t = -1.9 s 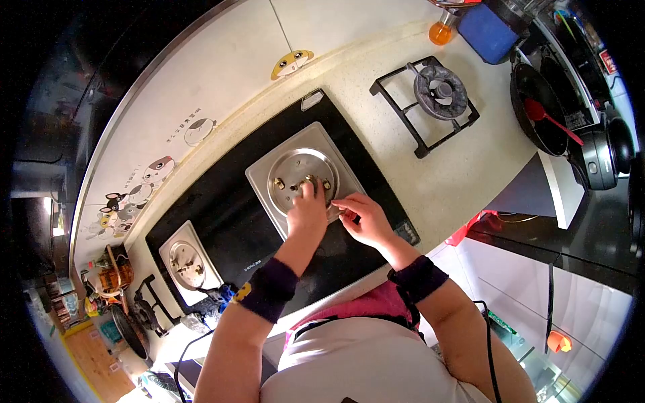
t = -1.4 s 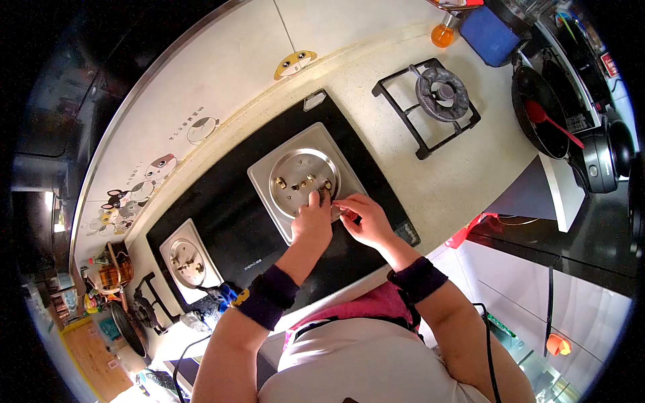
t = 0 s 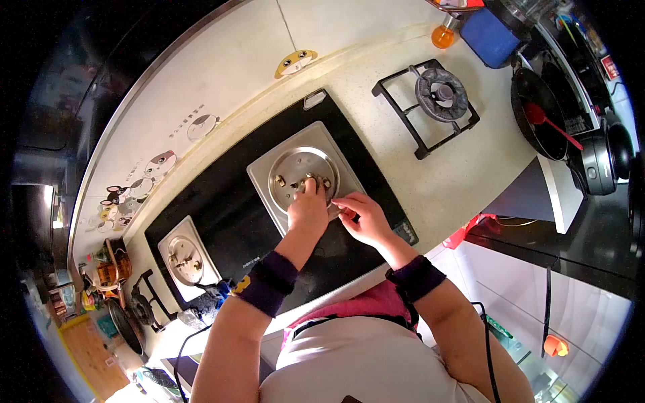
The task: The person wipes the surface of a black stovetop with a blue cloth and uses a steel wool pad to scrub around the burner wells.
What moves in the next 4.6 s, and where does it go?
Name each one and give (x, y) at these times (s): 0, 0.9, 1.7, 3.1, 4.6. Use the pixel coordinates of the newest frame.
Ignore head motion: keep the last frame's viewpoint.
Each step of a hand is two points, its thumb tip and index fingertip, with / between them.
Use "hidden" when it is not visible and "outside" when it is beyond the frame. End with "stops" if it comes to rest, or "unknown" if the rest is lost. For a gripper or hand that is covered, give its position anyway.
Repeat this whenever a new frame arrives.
gray steel wool pad: (314, 185) (354, 179) (330, 176) (328, 177) hidden
left hand: (323, 209)/(319, 183) (331, 222)/(335, 203) (323, 228)/(330, 206) stops
right hand: (343, 215)/(336, 203) (345, 179)/(346, 167) (330, 179)/(330, 178) (333, 174)/(332, 175) (332, 176)/(332, 168)

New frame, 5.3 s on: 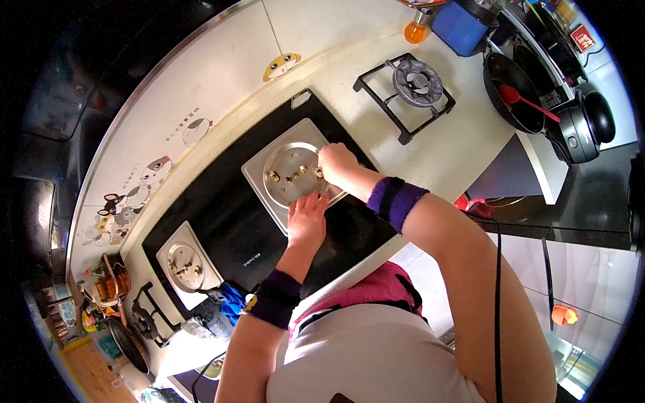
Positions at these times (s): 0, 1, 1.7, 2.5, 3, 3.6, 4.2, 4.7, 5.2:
gray steel wool pad: hidden hidden (298, 155) (290, 163) (291, 166) (274, 165) hidden hidden hidden
left hand: (320, 215)/(326, 193) (319, 216)/(326, 194) (320, 215)/(325, 194) (318, 214)/(322, 195) (315, 214)/(321, 194) (315, 214)/(319, 195) (316, 215)/(319, 197) (288, 212)/(291, 202) (289, 214)/(291, 205)
right hand: (324, 166)/(325, 162) (322, 161)/(322, 159) (301, 157)/(296, 153) (298, 167)/(291, 167) (298, 164)/(292, 165) (279, 167)/(274, 164) (279, 167)/(277, 164) (285, 169)/(284, 166) (280, 167)/(278, 166)

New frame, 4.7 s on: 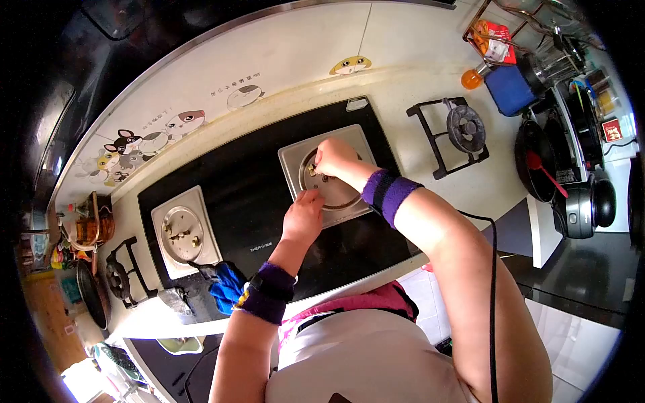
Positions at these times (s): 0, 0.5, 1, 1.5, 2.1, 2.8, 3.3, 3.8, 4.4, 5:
gray steel wool pad: hidden hidden hidden hidden hidden (311, 156) (326, 154) (284, 183) (302, 171) (302, 181)
left hand: (317, 210)/(322, 201) (317, 212)/(321, 204) (317, 211)/(323, 203) (318, 211)/(321, 203) (317, 209)/(323, 200) (315, 212)/(320, 203) (313, 208)/(318, 199) (293, 183)/(287, 171) (302, 177)/(302, 166) (303, 188)/(300, 176)
right hand: (322, 166)/(322, 163) (320, 163)/(318, 161) (318, 158)/(315, 158) (322, 168)/(320, 164) (321, 164)/(318, 162) (311, 161)/(308, 157) (319, 158)/(318, 153) (316, 209)/(313, 198) (359, 203)/(359, 198) (360, 203)/(359, 198)

